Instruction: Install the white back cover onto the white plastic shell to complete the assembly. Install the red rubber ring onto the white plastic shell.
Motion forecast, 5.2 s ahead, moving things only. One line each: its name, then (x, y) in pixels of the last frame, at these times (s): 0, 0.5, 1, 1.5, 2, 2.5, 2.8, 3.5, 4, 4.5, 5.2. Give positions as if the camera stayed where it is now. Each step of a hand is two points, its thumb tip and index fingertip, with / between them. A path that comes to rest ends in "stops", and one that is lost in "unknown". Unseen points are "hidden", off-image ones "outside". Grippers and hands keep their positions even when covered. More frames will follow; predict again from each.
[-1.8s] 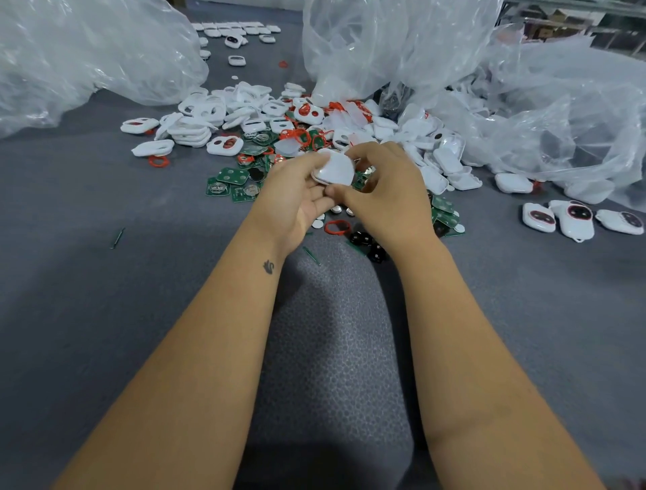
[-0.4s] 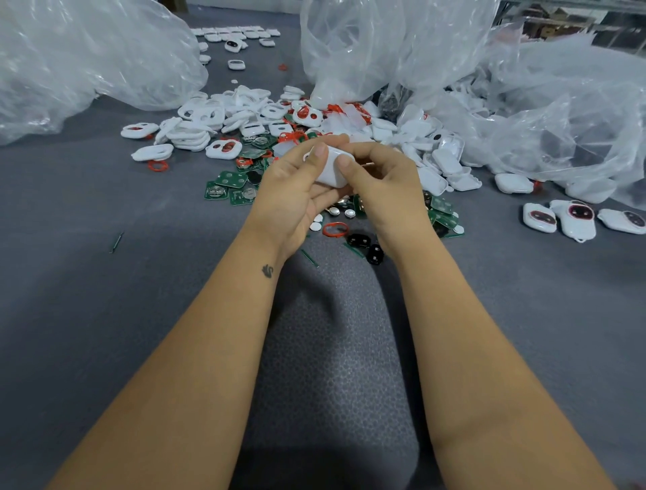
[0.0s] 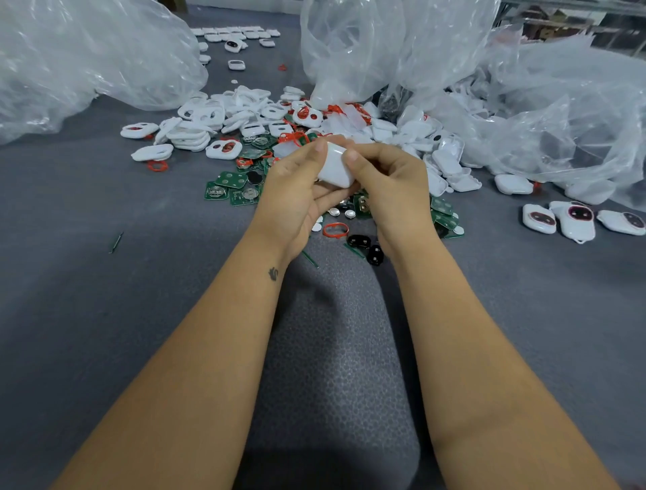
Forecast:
white plastic shell with black and red button: (334, 167) (339, 152) (343, 161) (342, 164) (385, 161) (535, 198) stops
white back cover: (335, 165) (340, 149) hidden hidden hidden hidden hidden hidden hidden hidden hidden
white plastic shell with holes: (224, 149) (224, 149) (224, 149) (224, 149) (224, 149) (224, 149) (224, 149) (229, 148) (232, 147) (304, 169) (293, 171)
red rubber ring: (336, 230) (336, 230) (336, 230) (336, 230) (336, 230) (336, 230) (336, 230) (327, 231) (316, 192) (343, 173) (331, 166)
left hand: (325, 145)/(346, 145) (335, 163)/(342, 163) (338, 170)/(343, 152) (338, 169)/(343, 159) (341, 169)/(353, 158) (335, 178)/(358, 166) (320, 180)/(347, 164) (241, 169)/(239, 152) (232, 157)/(231, 151) (303, 158)/(324, 159) (323, 160)/(328, 152)
right hand: (348, 160)/(342, 154) (347, 169)/(347, 153) (353, 171)/(344, 152) (354, 174)/(342, 152) (390, 157)/(389, 147) (473, 195)/(490, 176) (383, 186)/(412, 179) (327, 241)/(326, 229) (322, 190)/(316, 186) (350, 171)/(344, 169) (337, 179)/(338, 171)

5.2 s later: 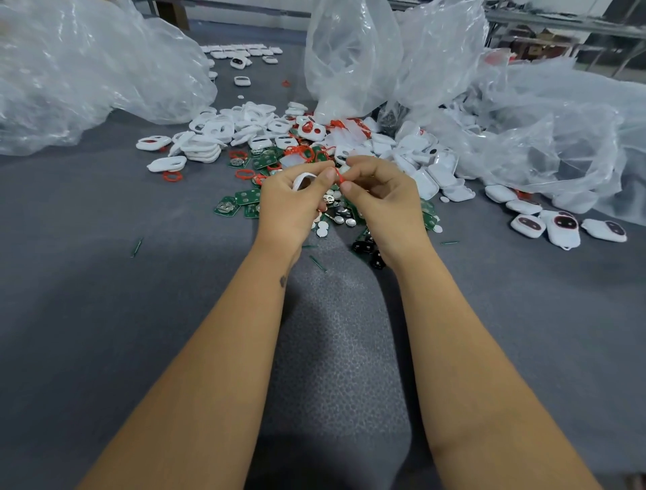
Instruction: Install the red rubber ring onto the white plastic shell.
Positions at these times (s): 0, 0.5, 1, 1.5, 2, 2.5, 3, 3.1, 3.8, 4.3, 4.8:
white plastic shell with holes: (304, 182) (305, 181) (313, 195) (323, 174) (327, 182) (328, 183) (331, 180) (331, 181) (320, 186) (325, 182) (330, 182)
red rubber ring: (338, 178) (336, 179) (345, 177) (345, 175) (338, 181) (341, 187) (342, 183) (342, 184) (338, 191) (336, 186) (340, 187)
left hand: (330, 172)/(335, 165) (330, 172)/(334, 175) (311, 187)/(313, 190) (331, 183)/(329, 161) (322, 171)/(338, 174) (322, 176)/(335, 182) (325, 172)/(340, 180) (325, 172)/(338, 180) (331, 190)/(338, 186) (331, 185)/(340, 179) (334, 184)/(344, 175)
right hand: (343, 190)/(344, 182) (335, 193)/(342, 181) (339, 192)/(353, 162) (342, 192)/(358, 151) (341, 190)/(355, 141) (343, 196)/(351, 140) (342, 187)/(360, 140) (342, 194)/(356, 140) (334, 205)/(342, 138) (339, 194)/(365, 146) (340, 191)/(341, 178)

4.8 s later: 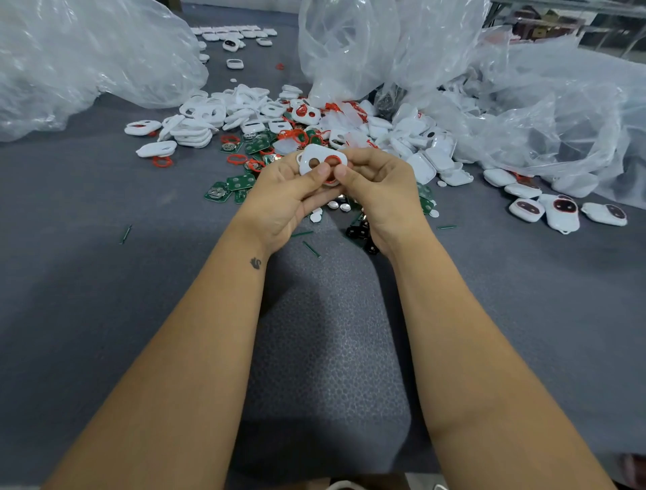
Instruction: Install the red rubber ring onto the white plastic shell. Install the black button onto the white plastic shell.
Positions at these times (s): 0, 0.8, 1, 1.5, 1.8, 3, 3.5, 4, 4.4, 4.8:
white plastic shell with holes: (322, 164) (321, 147) (285, 137) (238, 129) (241, 133) (265, 135) (325, 150) (328, 151) stops
red rubber ring: (332, 169) (327, 156) (293, 143) (249, 133) (252, 138) (275, 143) (326, 158) (328, 162) (328, 162) (332, 159)
black oval button: hidden hidden hidden hidden hidden (327, 194) (333, 156) (330, 165) (330, 164) (332, 159)
left hand: (327, 167)/(337, 157) (324, 165)/(329, 149) (290, 148)/(297, 140) (239, 140)/(243, 134) (240, 143)/(246, 141) (266, 146)/(272, 138) (320, 155)/(329, 144) (324, 166)/(331, 159) (325, 164)/(331, 168) (318, 165)/(329, 164)
right hand: (333, 174)/(334, 160) (355, 154)/(342, 161) (365, 186)/(343, 176) (316, 191)/(307, 167) (300, 200)/(294, 189) (316, 199)/(304, 193) (345, 161)/(347, 150) (335, 168)/(337, 158) (334, 167)/(337, 159) (342, 162)/(339, 155)

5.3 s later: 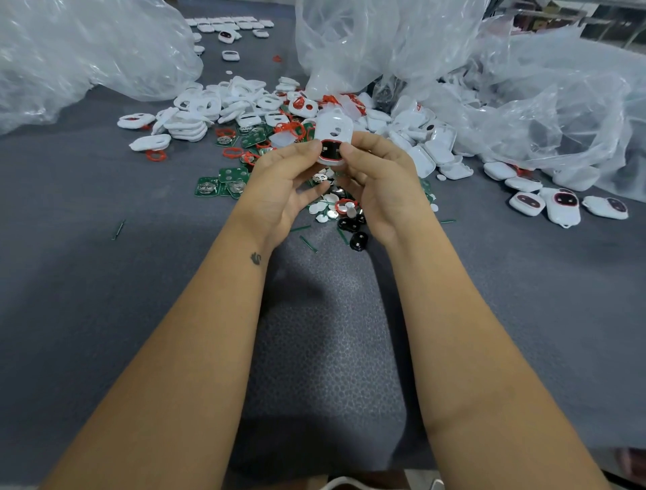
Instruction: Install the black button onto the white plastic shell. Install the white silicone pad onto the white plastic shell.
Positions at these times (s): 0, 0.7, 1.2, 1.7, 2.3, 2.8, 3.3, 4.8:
white plastic shell with holes: (333, 139) (282, 146) (285, 145) (304, 152) (321, 165) (328, 169) (330, 168) (299, 162)
black oval button: (331, 150) (290, 151) (291, 151) (310, 161) (320, 173) (328, 178) (330, 176) (303, 170)
small round white button: hidden hidden (316, 181) (337, 153) (344, 151) (332, 161) (333, 160) hidden
left hand: (320, 148)/(331, 150) (287, 160)/(297, 146) (291, 160)/(302, 147) (308, 163)/(322, 153) (318, 178)/(339, 161) (326, 180)/(348, 170) (329, 180)/(350, 169) (305, 163)/(311, 158)
right hand: (339, 154)/(341, 144) (338, 175)/(321, 163) (322, 186)/(320, 186) (339, 161)/(336, 148) (347, 156)/(342, 146) (337, 163)/(336, 157) (338, 160)/(335, 156) (403, 163)/(386, 147)

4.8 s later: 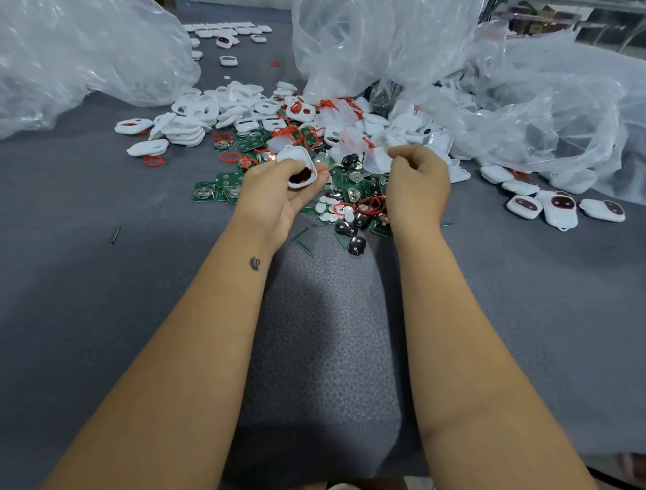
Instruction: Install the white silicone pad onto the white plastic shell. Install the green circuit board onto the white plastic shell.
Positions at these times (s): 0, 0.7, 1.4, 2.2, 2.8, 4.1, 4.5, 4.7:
white plastic shell with holes: (297, 167) (301, 168) (301, 168) (296, 157) (322, 180) (187, 145) (134, 167) (163, 155)
translucent white silicone pad: (378, 161) (380, 158) (347, 150) (329, 159) (322, 179) (185, 143) (132, 167) (160, 155)
left hand: (302, 168)/(309, 162) (306, 163)/(315, 160) (306, 163)/(314, 160) (320, 167)/(319, 154) (313, 170)/(335, 169) (198, 146)/(202, 135) (151, 169)/(147, 152) (178, 163)/(178, 149)
right hand: (400, 167)/(383, 151) (362, 172)/(364, 161) (354, 154)/(371, 124) (339, 161)/(341, 151) (331, 170)/(322, 165) (277, 191)/(267, 170) (215, 196)/(200, 185) (246, 203)/(231, 185)

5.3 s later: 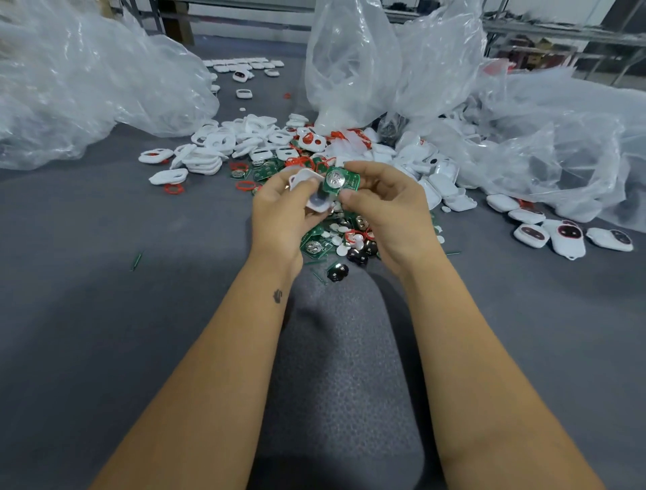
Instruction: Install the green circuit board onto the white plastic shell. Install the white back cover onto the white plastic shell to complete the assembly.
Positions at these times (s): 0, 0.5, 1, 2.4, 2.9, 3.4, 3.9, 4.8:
white plastic shell with holes: (311, 189) (326, 195) (333, 195) (343, 195) (331, 189) (335, 193) (334, 192) (327, 190)
green circuit board: (340, 183) (349, 188) (340, 195) (345, 195) (333, 189) (338, 193) (338, 193) (331, 190)
white back cover: hidden hidden hidden hidden hidden (429, 189) (362, 180) (386, 164)
left hand: (312, 183)/(314, 177) (309, 177)/(331, 182) (325, 183)/(342, 182) (342, 195)/(355, 188) (330, 190)/(342, 188) (334, 192)/(346, 189) (340, 195)/(351, 186) (326, 187)/(336, 186)
right hand: (338, 197)/(344, 168) (347, 198)/(350, 174) (339, 205)/(341, 185) (358, 187)/(353, 189) (426, 173)/(420, 158) (421, 200)/(433, 177) (356, 211)/(359, 169) (377, 180)/(393, 157)

